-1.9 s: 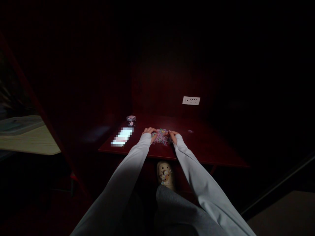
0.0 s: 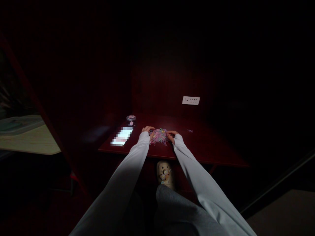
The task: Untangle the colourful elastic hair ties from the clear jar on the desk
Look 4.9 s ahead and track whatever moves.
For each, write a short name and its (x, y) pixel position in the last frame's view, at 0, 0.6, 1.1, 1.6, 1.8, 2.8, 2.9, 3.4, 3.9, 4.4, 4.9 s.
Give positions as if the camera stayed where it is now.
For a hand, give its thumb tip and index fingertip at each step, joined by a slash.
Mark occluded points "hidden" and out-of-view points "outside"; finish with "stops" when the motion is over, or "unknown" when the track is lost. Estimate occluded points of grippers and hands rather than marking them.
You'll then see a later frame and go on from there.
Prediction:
left hand: (152, 133)/(155, 131) (144, 123)/(151, 127) (138, 122)/(145, 119) (148, 126)/(152, 128) (153, 131)/(153, 133) (150, 125)/(152, 132) (147, 125)/(151, 131) (150, 131)/(149, 135) (152, 132)/(153, 135) (154, 134)/(155, 136) (152, 132)/(154, 134)
right hand: (166, 134)/(166, 134) (172, 133)/(170, 134) (166, 133)/(168, 129) (168, 130)/(162, 129) (171, 129)/(164, 129) (157, 134)/(156, 133) (157, 133)/(156, 132) (156, 136)/(155, 134) (162, 130)/(161, 132) (165, 126)/(163, 131) (165, 127)/(163, 131)

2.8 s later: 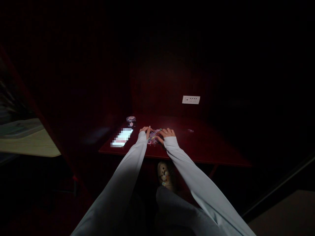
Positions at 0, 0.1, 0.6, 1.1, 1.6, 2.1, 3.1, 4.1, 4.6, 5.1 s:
tangled bunch of colourful hair ties: (154, 137) (153, 137) (154, 137) (157, 137) (159, 137) (158, 137) (161, 136) stops
left hand: (149, 126)/(152, 132) (147, 125)/(151, 132) (150, 132)/(149, 135) (152, 132)/(153, 135) (154, 135)/(155, 136) (152, 133)/(154, 135) (161, 137)/(160, 136) (156, 133)/(157, 133) (160, 141)/(162, 134) (156, 137)/(159, 134)
right hand: (157, 135)/(156, 134) (157, 133)/(156, 132) (156, 137)/(155, 134) (162, 130)/(161, 133) (165, 127)/(163, 132) (165, 127)/(163, 131) (161, 129)/(161, 132) (166, 127)/(165, 132) (179, 128)/(174, 135) (179, 128)/(175, 136)

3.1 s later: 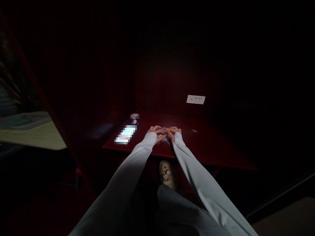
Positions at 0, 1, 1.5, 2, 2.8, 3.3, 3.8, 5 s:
right hand: (165, 127)/(164, 130) (170, 126)/(168, 130) (183, 127)/(177, 134) (184, 127)/(179, 135) (177, 130)/(173, 133) (177, 139)/(176, 138) (176, 138)/(175, 138) unknown

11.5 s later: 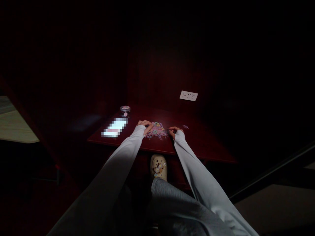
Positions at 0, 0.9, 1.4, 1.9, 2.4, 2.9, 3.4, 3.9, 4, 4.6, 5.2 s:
small purple hair tie: hidden hidden hidden hidden (168, 127) (168, 125) (169, 125) (180, 124) (183, 124) (185, 126) hidden
right hand: (169, 130)/(168, 129) (165, 132)/(166, 132) (165, 128)/(168, 130) (168, 126)/(170, 129) (169, 127)/(169, 127) (169, 125)/(167, 126) (171, 125)/(169, 125) (180, 121)/(180, 123) (184, 121)/(184, 124) (189, 122)/(189, 122) (179, 130)/(177, 130)

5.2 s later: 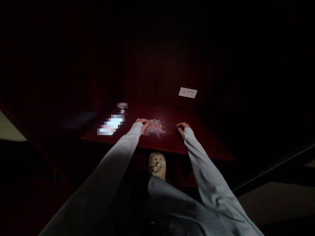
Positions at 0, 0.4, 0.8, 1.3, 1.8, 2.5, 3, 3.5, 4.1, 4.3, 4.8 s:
small pink hair tie: hidden hidden hidden hidden (165, 128) (184, 123) (184, 124) hidden hidden hidden hidden
left hand: (149, 122)/(150, 125) (150, 122)/(150, 125) (150, 122)/(150, 125) (149, 122)/(150, 125) (149, 123)/(150, 125) (150, 122)/(150, 125) (149, 121)/(150, 124) (148, 122)/(150, 123) (151, 128)/(155, 128) (152, 129)/(155, 128) (149, 125)/(154, 125)
right hand: (178, 128)/(176, 128) (168, 131)/(167, 129) (166, 128)/(166, 127) (164, 129)/(164, 128) (163, 127)/(167, 129) (183, 118)/(185, 123) (190, 117)/(189, 122) (177, 123)/(175, 125) (165, 129)/(160, 127) (163, 130)/(159, 129) (164, 129)/(160, 127)

